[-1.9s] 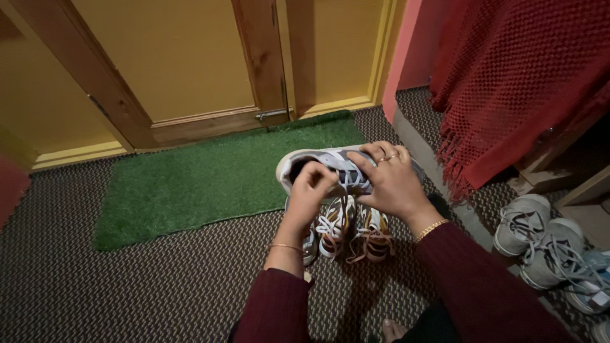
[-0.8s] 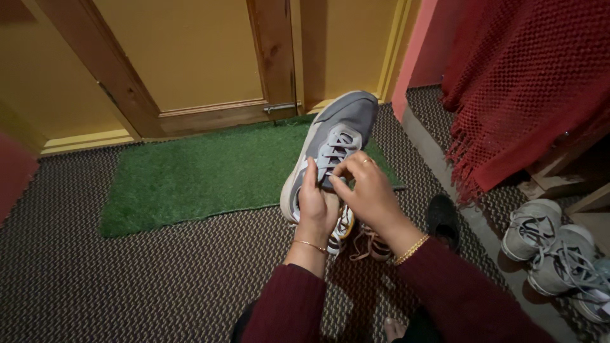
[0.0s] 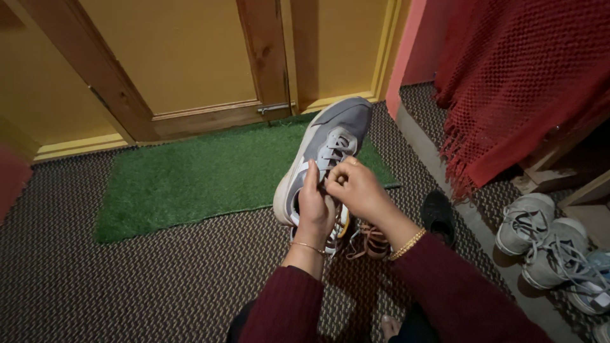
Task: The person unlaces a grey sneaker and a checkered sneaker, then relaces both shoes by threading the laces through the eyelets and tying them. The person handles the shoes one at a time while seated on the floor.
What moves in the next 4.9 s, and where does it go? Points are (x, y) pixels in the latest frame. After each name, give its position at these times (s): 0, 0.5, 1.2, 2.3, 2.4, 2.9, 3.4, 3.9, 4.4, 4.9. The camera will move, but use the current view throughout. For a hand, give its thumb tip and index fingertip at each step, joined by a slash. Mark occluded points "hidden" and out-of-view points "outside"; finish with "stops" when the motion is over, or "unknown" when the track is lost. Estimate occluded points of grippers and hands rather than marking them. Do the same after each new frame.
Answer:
grey sneaker with white stripe: (324, 156) (327, 157) (322, 150) (326, 150) (326, 149) (330, 149) (328, 155) (340, 160) (332, 151) (329, 145)
left hand: (310, 161)/(334, 154) (309, 162)/(326, 153) (293, 160)/(313, 143) (293, 163)/(318, 146) (294, 161)/(323, 146) (298, 162)/(322, 148) (342, 185)/(339, 189) (326, 174)/(331, 166) (342, 182)/(343, 167) (298, 162)/(316, 143)
right hand: (328, 185)/(333, 182) (337, 184)/(340, 183) (347, 162)/(343, 152) (332, 174)/(333, 163) (329, 177)/(330, 163) (346, 160)/(353, 153) (352, 169)/(364, 158) (355, 165)/(370, 155) (353, 162)/(366, 150) (342, 159)/(343, 129)

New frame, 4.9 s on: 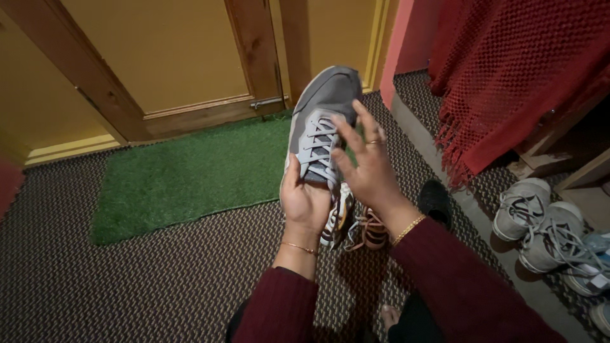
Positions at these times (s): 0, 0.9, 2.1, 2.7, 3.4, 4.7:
grey sneaker with white stripe: (320, 136) (301, 130) (316, 146) (298, 139) (307, 139) (315, 142)
light grey shoelace: (319, 147) (304, 144) (333, 150) (302, 150) (313, 143) (323, 143)
left hand: (289, 154)/(307, 134) (274, 150)/(299, 129) (339, 165)/(345, 153) (286, 154)/(291, 151) (291, 155)/(308, 147) (312, 165)/(335, 152)
right hand: (333, 150)/(334, 119) (315, 171)/(324, 166) (337, 179)/(316, 168) (314, 181)/(313, 166) (315, 170)/(316, 159) (320, 168)/(322, 167)

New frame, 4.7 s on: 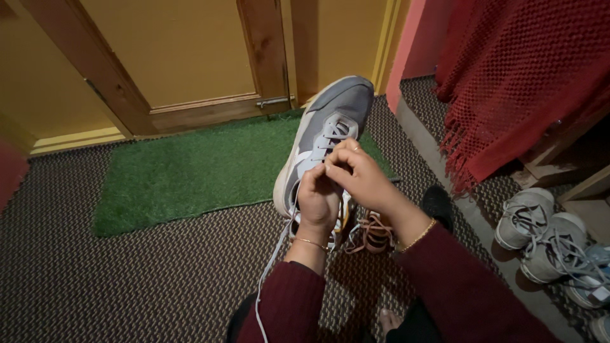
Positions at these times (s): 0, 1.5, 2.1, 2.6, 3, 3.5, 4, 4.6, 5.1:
grey sneaker with white stripe: (322, 144) (311, 136) (314, 136) (280, 136) (251, 138) (251, 144) (269, 145) (285, 130) (291, 129)
light grey shoelace: (331, 145) (314, 149) (319, 150) (293, 165) (284, 156) (262, 167) (286, 166) (300, 148) (312, 147)
left hand: (318, 166)/(341, 154) (288, 160)/(306, 141) (292, 156)/(311, 138) (272, 154)/(277, 141) (243, 154)/(248, 136) (252, 156)/(259, 138) (263, 159)/(288, 162) (301, 153)/(315, 154) (317, 159)/(330, 171)
right hand: (327, 169)/(329, 169) (320, 181)/(332, 169) (329, 176)/(332, 176) (355, 184)/(348, 180) (493, 130)/(493, 131) (421, 211)/(412, 212) (315, 189)/(312, 187) (325, 180)/(319, 181) (341, 174)/(334, 173)

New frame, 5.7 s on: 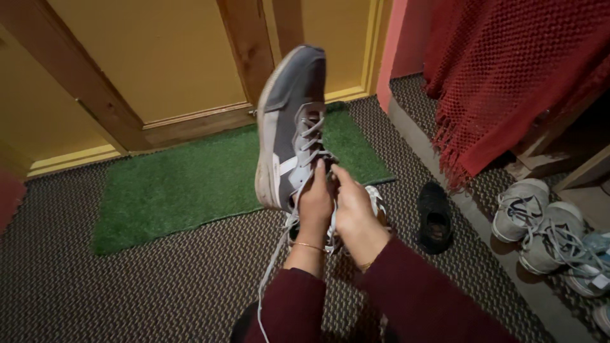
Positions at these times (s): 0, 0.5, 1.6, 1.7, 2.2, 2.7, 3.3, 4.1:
grey sneaker with white stripe: (292, 130) (295, 130) (265, 146) (257, 146) (277, 141) (281, 145) (289, 155) (290, 161)
light grey shoelace: (313, 148) (317, 148) (288, 158) (284, 157) (282, 151) (289, 152) (300, 157) (299, 158)
left hand: (321, 167)/(332, 173) (324, 167)/(327, 165) (268, 163)/(272, 151) (260, 162)/(265, 152) (269, 166)/(271, 144) (268, 159)/(274, 150) (280, 157)/(293, 149) (276, 153)/(292, 145)
right hand: (337, 168)/(334, 172) (337, 167)/(332, 164) (417, 127)/(412, 131) (467, 134)/(462, 136) (424, 124)/(427, 112) (313, 178)/(315, 176) (317, 180)/(319, 173) (311, 180)/(311, 171)

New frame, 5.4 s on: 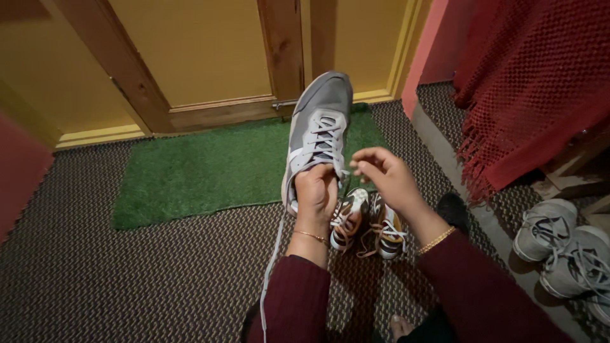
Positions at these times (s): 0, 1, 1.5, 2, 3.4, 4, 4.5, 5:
grey sneaker with white stripe: (317, 139) (317, 139) (323, 133) (315, 135) (354, 146) (348, 175) (347, 170) (356, 161)
light grey shoelace: (324, 146) (325, 146) (334, 140) (320, 146) (351, 167) (359, 175) (394, 170) (379, 186)
left hand: (329, 165)/(326, 159) (331, 162)/(327, 156) (319, 153)/(330, 143) (297, 153)/(309, 133) (349, 175)/(355, 177) (379, 181)/(381, 169) (366, 181)/(369, 178) (361, 171)/(365, 177)
right hand: (361, 164)/(355, 160) (348, 174)/(347, 170) (354, 170)/(353, 178) (350, 176)/(353, 173) (351, 176)/(357, 170) (382, 144)/(378, 143) outside/(595, 106) (540, 99)/(537, 98)

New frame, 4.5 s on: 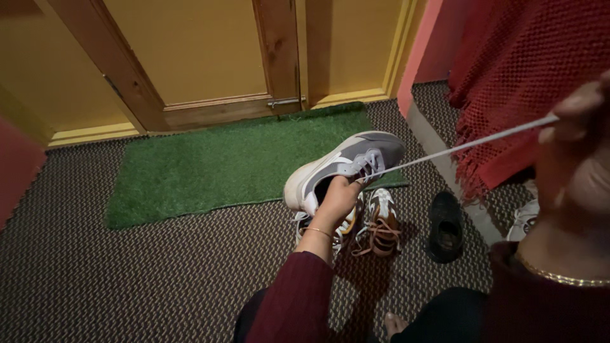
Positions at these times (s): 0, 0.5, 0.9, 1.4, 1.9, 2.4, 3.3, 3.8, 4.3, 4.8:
grey sneaker with white stripe: (343, 170) (352, 161) (363, 148) (351, 148) (343, 149) (337, 154) (327, 157) (328, 159) (327, 162) (340, 158)
light grey shoelace: (391, 170) (377, 185) (361, 156) (365, 148) (360, 146) (357, 149) (351, 144) (352, 148) (368, 153) (359, 151)
left hand: (362, 180)/(365, 178) (357, 171)/(361, 177) (337, 168)/(346, 168) (335, 158)/(349, 156) (328, 163)/(346, 158) (335, 165)/(352, 167) (338, 169)/(360, 164) (342, 169)/(359, 164) (321, 163)/(335, 152) (315, 162)/(332, 146)
right hand: (609, 119)/(587, 107) (534, 101)/(531, 99) (368, 161)/(360, 160) (356, 171)/(350, 166) (341, 175)/(341, 171) (344, 174)/(339, 168) (340, 165)/(341, 160) (345, 158)/(348, 154) (606, 83)/(590, 93) (589, 93)/(571, 93)

